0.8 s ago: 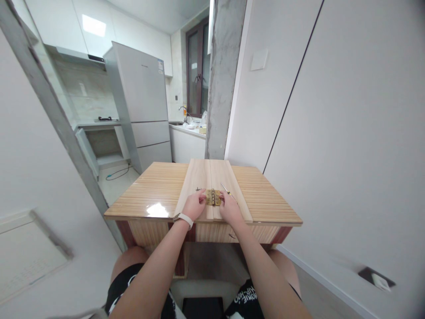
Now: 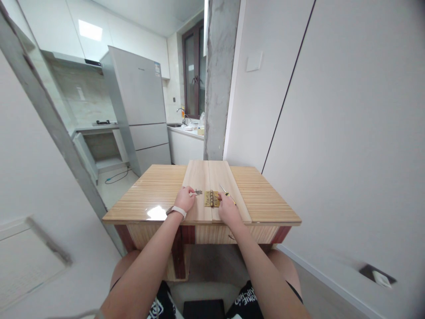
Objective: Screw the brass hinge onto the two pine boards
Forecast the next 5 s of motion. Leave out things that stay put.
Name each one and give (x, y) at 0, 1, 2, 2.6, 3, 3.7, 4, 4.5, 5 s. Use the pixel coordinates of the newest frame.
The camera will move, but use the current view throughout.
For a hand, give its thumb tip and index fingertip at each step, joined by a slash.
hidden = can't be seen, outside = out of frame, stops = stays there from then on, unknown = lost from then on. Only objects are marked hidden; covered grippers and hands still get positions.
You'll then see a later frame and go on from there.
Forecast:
yellow and black screwdriver: (226, 193) (226, 193) (226, 193) (227, 196) (227, 181) (213, 175) (211, 176) (208, 174) (208, 174)
left hand: (194, 194)/(194, 192) (201, 192)/(203, 192) (208, 191)/(211, 189) stops
right hand: (223, 203)/(217, 196) (224, 204)/(217, 195) (223, 204)/(217, 196) (231, 201)/(232, 197) (229, 177)/(230, 173) (216, 170)/(215, 166) (215, 170)/(211, 166) (208, 167)/(205, 165) (204, 166)/(205, 165)

